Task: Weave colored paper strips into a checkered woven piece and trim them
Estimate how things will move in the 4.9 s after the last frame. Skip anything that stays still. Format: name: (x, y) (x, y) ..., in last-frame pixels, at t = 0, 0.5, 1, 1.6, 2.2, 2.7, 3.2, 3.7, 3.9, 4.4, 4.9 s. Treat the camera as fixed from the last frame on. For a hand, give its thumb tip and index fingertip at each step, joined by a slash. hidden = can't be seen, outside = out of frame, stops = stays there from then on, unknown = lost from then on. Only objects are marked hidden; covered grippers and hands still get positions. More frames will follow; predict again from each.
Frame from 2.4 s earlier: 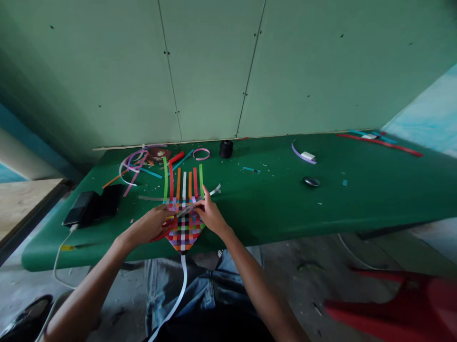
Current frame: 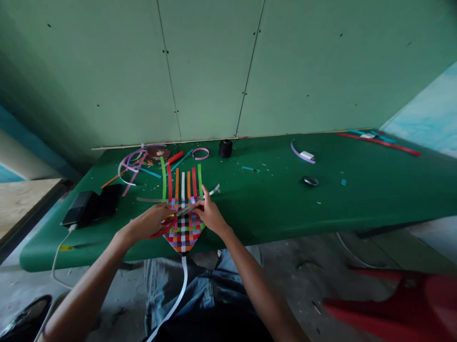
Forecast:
scissors with red and yellow handles: (174, 216) (175, 217) (118, 224) stops
left hand: (167, 219)/(176, 218) (165, 223)/(178, 214) (113, 236)/(117, 224) (188, 224)/(189, 210) (191, 221)/(191, 210) stops
right hand: (196, 209)/(201, 183) (195, 209)/(201, 183) (194, 208)/(203, 182) (189, 203)/(198, 188) (191, 206)/(198, 199) (192, 197)/(191, 196) (196, 198)/(190, 201) (196, 200)/(190, 203) (196, 200)/(189, 203) (191, 198)/(188, 199) (193, 202)/(188, 203)

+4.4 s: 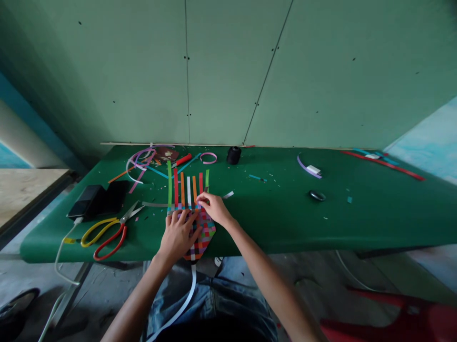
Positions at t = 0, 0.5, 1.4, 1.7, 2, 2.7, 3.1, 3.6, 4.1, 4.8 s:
left hand: (199, 226)/(199, 211) (199, 225)/(197, 210) (199, 223)/(198, 209) (200, 224)/(197, 209) (195, 216)/(200, 204) (198, 213)/(200, 205) (197, 221)/(197, 210) stops
right hand: (199, 201)/(196, 201) (200, 206)/(195, 206) (202, 214)/(202, 217) (203, 221)/(203, 225) (203, 222)/(202, 224) (200, 220)/(201, 218) (198, 214)/(203, 211) (203, 213)/(198, 212) stops

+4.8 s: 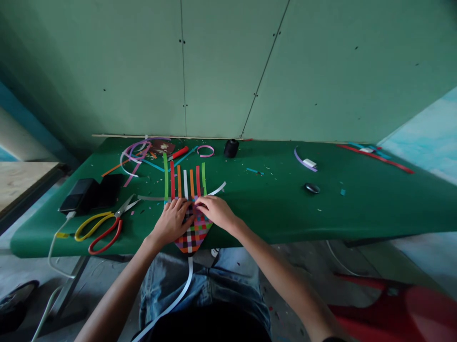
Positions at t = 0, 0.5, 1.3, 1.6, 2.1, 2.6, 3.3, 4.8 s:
right hand: (199, 205)/(194, 206) (199, 201)/(196, 206) (199, 205)/(198, 210) (199, 206)/(199, 211) (198, 204)/(199, 206) (198, 203)/(199, 208) (198, 206)/(198, 211) (197, 213)/(199, 216)

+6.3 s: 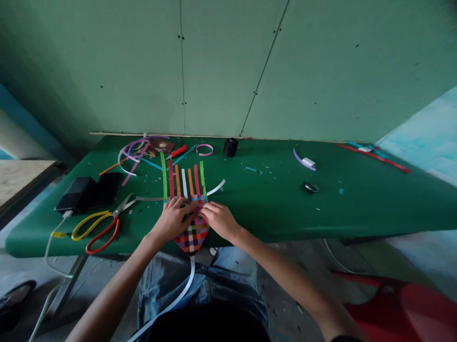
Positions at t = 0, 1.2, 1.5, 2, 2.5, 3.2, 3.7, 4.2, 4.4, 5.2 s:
multicolored checkered woven piece: (188, 219) (188, 218) (187, 217) (187, 215) (186, 231) (183, 236) (183, 236) (188, 240) (187, 239) (186, 232)
left hand: (193, 213)/(199, 203) (195, 209)/(199, 197) (194, 205)/(196, 194) (197, 206)/(195, 191) (176, 259)/(173, 270) (191, 257)/(194, 249) (192, 255)/(192, 248) (190, 256)/(191, 252) (190, 255)/(190, 251) (186, 249)/(189, 241)
right hand: (200, 213)/(200, 215) (200, 218)/(200, 218) (200, 216)/(200, 217) (201, 212)/(200, 211) (201, 232)/(199, 228) (200, 238)/(202, 240) (201, 237)/(203, 236) (210, 236)/(212, 230) (211, 237)/(209, 232) (212, 226)/(210, 226)

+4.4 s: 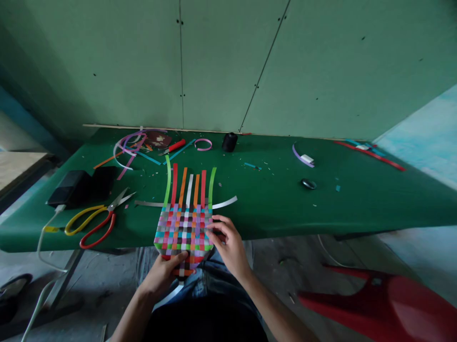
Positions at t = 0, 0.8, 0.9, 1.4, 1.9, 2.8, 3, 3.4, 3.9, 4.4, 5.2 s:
multicolored checkered woven piece: (184, 234) (183, 227) (183, 227) (180, 225) (184, 227) (181, 226) (182, 227) (191, 224) (183, 222) (181, 216) (176, 223)
left hand: (187, 250)/(187, 246) (183, 244)/(186, 236) (183, 242)/(186, 237) (179, 245)/(182, 242) (185, 248)/(186, 247) (182, 248)/(185, 245) (184, 250)/(184, 244) (175, 231)/(176, 226) (192, 236)/(186, 227) (193, 233)/(190, 228) (193, 238)/(188, 231)
right hand: (209, 232)/(207, 227) (210, 221)/(208, 221) (211, 221)/(209, 221) (241, 236)/(232, 232) (208, 200)/(215, 214) (251, 228)/(244, 223) (253, 237)/(248, 235) (208, 225)/(204, 220) (200, 226)/(197, 223) (206, 242)/(194, 238) (200, 232)/(202, 233)

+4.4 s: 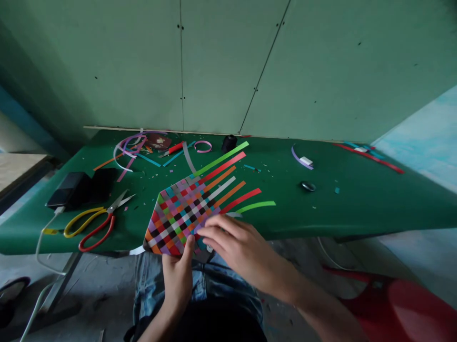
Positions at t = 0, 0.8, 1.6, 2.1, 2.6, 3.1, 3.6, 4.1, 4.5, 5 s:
multicolored checkered woven piece: (181, 218) (175, 225) (174, 227) (174, 226) (176, 222) (185, 215) (186, 209) stops
left hand: (193, 235)/(190, 231) (192, 240)/(188, 233) (192, 243)/(189, 238) (190, 247)/(187, 242) (192, 238)/(190, 231) (203, 245)/(211, 243) (183, 209)/(187, 198) (185, 196)/(189, 189) (186, 190)/(190, 184) (186, 190)/(190, 183)
right hand: (206, 245)/(193, 240) (199, 234)/(201, 236) (197, 235)/(197, 237) (198, 238)/(199, 236) (194, 224)/(194, 224) (204, 217)/(191, 216) (197, 198)/(190, 191) (193, 193)/(187, 188) (193, 198)/(188, 187) (194, 202)/(190, 189)

